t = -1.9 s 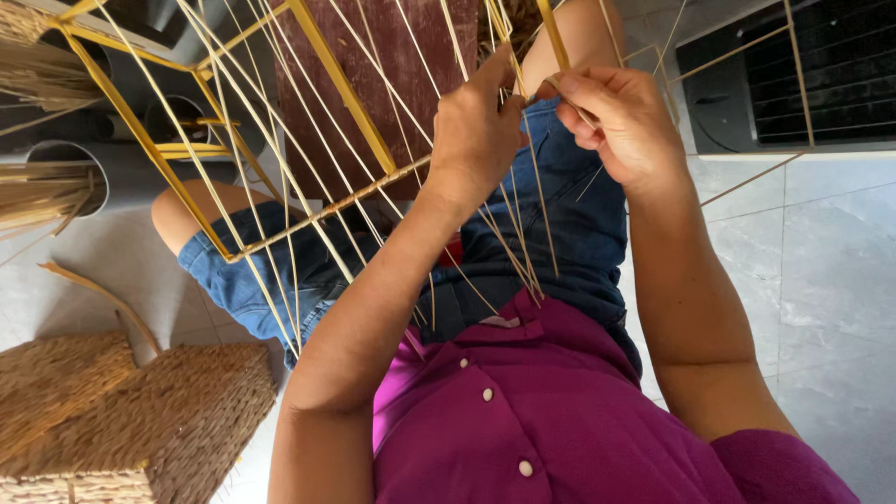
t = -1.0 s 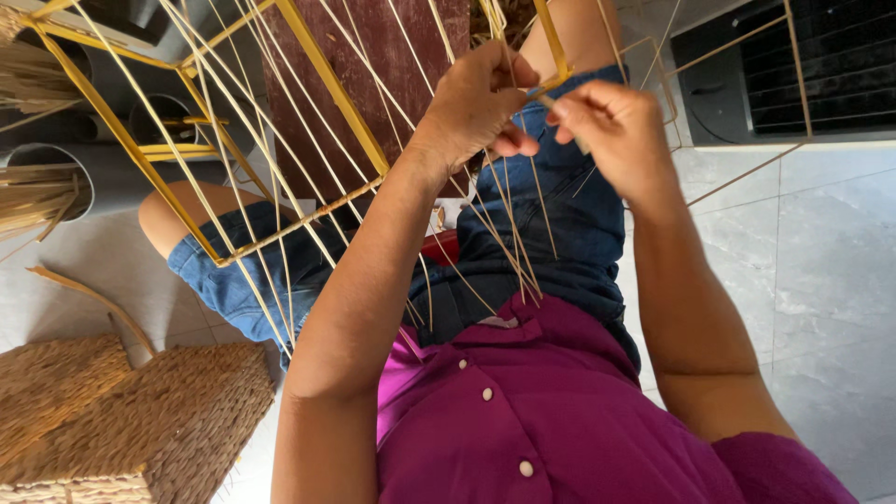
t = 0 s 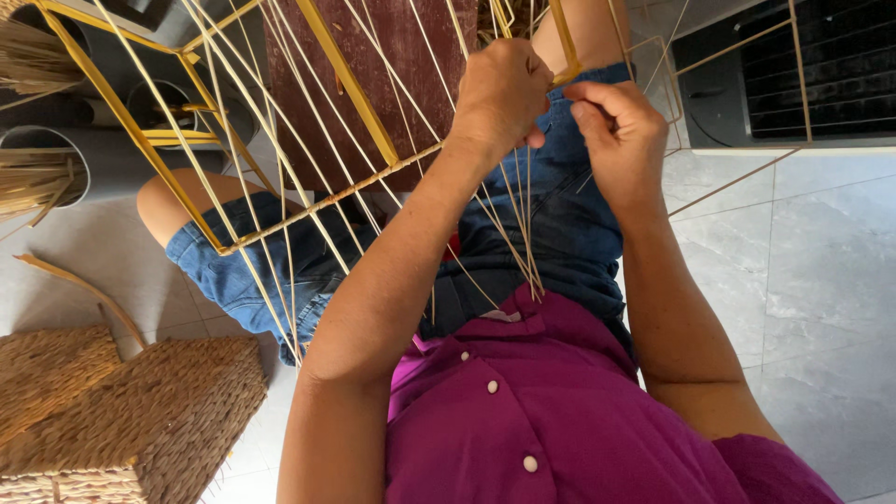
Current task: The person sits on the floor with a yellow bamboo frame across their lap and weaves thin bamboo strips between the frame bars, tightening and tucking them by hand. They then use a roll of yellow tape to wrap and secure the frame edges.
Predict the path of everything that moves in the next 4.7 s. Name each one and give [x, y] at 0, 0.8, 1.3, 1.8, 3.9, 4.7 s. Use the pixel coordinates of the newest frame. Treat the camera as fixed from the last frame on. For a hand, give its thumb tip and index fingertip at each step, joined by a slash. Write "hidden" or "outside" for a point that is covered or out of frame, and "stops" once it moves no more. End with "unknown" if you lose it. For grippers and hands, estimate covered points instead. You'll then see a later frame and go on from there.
yellow rectangular basket frame: [340, 70] [343, 65] [360, 43] outside [328, 22] [307, 22]
left hand: [541, 72]/[545, 87] [557, 67]/[554, 62] [540, 69]/[548, 61] outside unknown
right hand: [579, 106]/[575, 88] [580, 80]/[572, 61] [572, 62]/[581, 59] [592, 62]/[600, 53] [551, 56]/[546, 53] [582, 52]/[547, 76]

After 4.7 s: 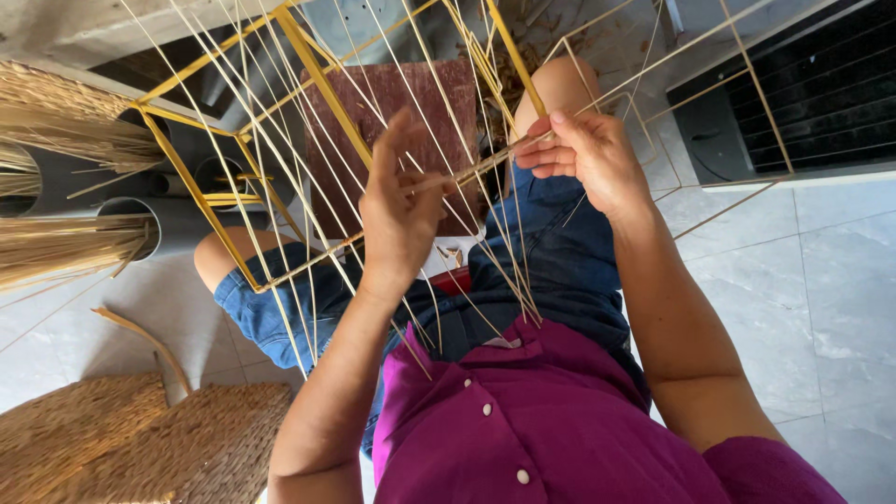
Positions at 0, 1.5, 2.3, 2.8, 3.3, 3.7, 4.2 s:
yellow rectangular basket frame: [333, 105] [349, 131] [352, 132] [349, 124] [356, 137] stops
long thin bamboo strip: [630, 81] [559, 78] [524, 102] [527, 100] [528, 122] [537, 150] [542, 160]
left hand: [441, 188]/[426, 130] [514, 141]/[510, 118] [522, 134]/[526, 125] [521, 137]/[531, 136] [521, 137]/[528, 133] [523, 140]/[520, 132] [523, 143]/[520, 130]
right hand: [559, 111]/[534, 132] [592, 46]/[588, 58] unknown

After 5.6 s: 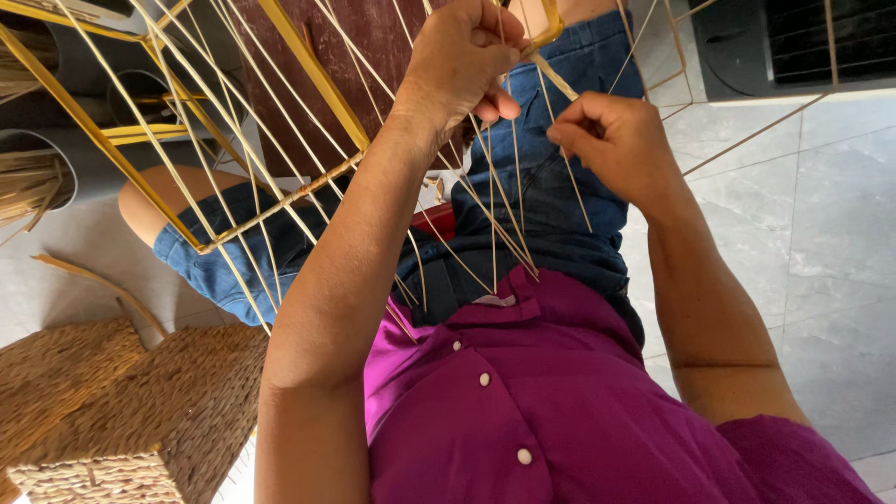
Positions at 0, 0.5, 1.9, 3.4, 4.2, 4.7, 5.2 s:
yellow rectangular basket frame: [311, 63] [303, 57] [303, 55] [298, 51] [304, 59] [302, 56] [290, 42]
short flat dried fiber strip: [557, 80] [519, 10] [521, 53] [518, 53] [544, 45] [541, 44] [536, 39]
left hand: [514, 47]/[515, 38] [523, 46]/[520, 38] [515, 29]/[499, 19] [525, 28]/[521, 20] [531, 37]/[524, 29] [525, 26]/outside [532, 44]/[514, 30]
right hand: [551, 131]/[557, 132] [533, 14]/[532, 8] [546, 65]/[533, 69] [537, 40]/[527, 46] [568, 40]/[571, 39] [566, 36]/[570, 37] [559, 29]/[562, 33]

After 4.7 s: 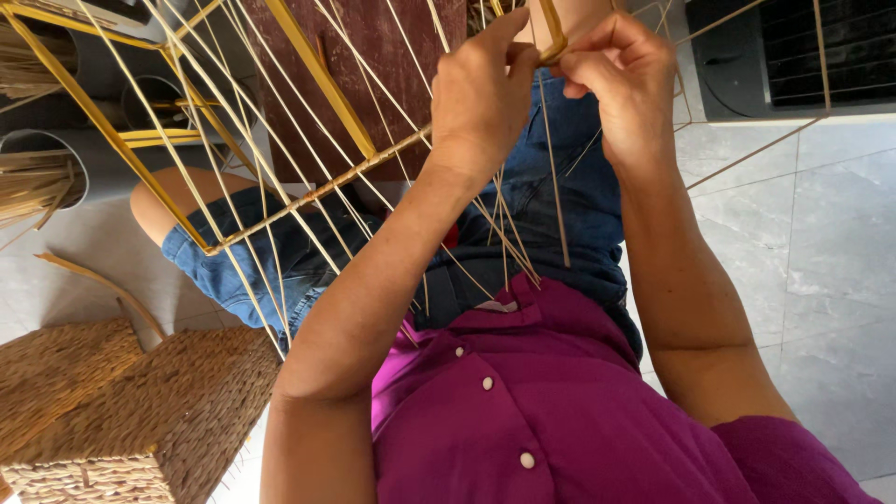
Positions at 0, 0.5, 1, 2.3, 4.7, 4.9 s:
yellow rectangular basket frame: [315, 67] [304, 53] [303, 32] [314, 31] [318, 48] [318, 46]
long thin bamboo strip: [543, 98] [543, 90] [545, 83] [554, 91] [512, 45] [506, 38]
left hand: [531, 44]/[527, 13] [537, 62]/[520, 48] [546, 57]/[545, 56] [546, 49]/[541, 51] [551, 75]/[549, 78] [548, 73]/[544, 73]
right hand: [570, 55]/[573, 56] [563, 48]/[566, 52] [571, 17]/[569, 11] [558, 68]/[565, 46] unknown

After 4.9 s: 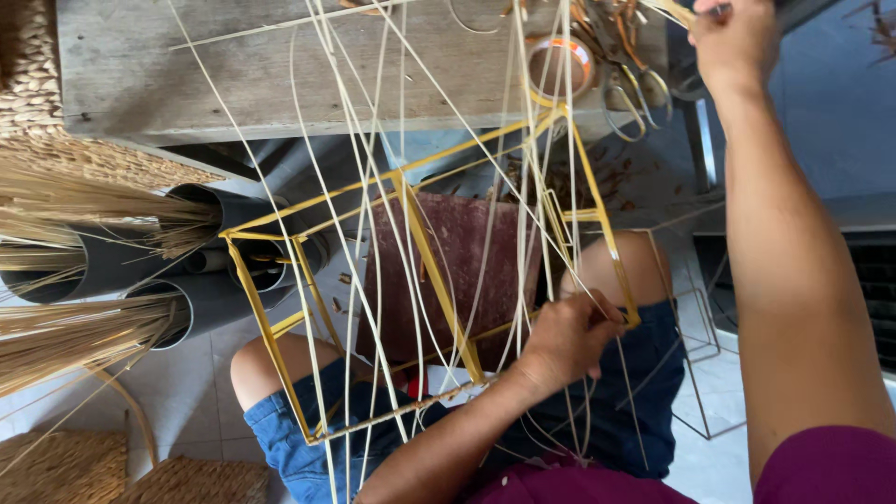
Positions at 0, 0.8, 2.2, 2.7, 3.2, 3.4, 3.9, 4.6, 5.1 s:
yellow rectangular basket frame: [431, 266] [436, 284] [431, 288] [436, 289] [435, 287] [433, 289] [428, 282] [434, 286] [435, 286]
long thin bamboo strip: [585, 291] [609, 329] [607, 336] [609, 340] [608, 335] [609, 341] stops
long flat dried fiber strip: [672, 11] hidden [618, 309] [737, 370] [722, 322] [716, 318] [616, 306] [630, 396] [669, 307]
left hand: [621, 328]/[614, 324] [611, 315]/[604, 306] [606, 312]/[601, 312] [616, 307]/[607, 301] [622, 309]/[592, 291] [625, 309]/[588, 293] [615, 298]/[597, 307] [608, 319]/[609, 309] [612, 319]/[603, 302]
right hand: outside [875, 415]/[880, 405] [620, 302]/[630, 298] [653, 320]/[646, 325] [642, 284]/[632, 275] [620, 302]/[618, 293] [623, 295]/[630, 288] [639, 335]/[630, 346] [617, 244]/[601, 264]

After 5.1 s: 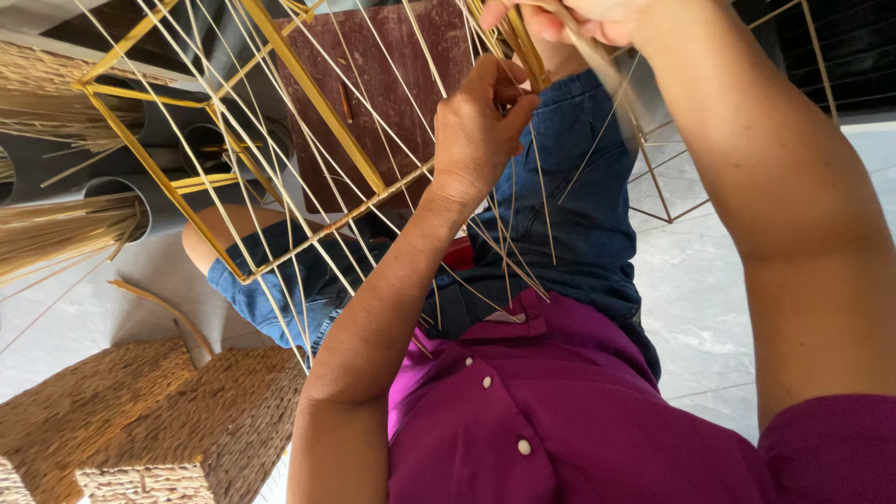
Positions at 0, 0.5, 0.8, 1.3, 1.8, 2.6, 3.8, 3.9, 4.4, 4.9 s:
long flat dried fiber strip: [595, 59] [539, 109] [519, 143] [645, 105] [609, 68] [486, 8] [618, 113] [604, 120] [595, 72] [558, 81]
left hand: [536, 98]/[521, 78] [547, 92]/[532, 98] [541, 83]/[533, 96] [546, 90]/[539, 82] [535, 69]/[534, 89] [531, 49]/[512, 60] [562, 44]/[549, 43] [563, 42]/[548, 42] [554, 54]/[557, 40] [557, 48]/[551, 27]

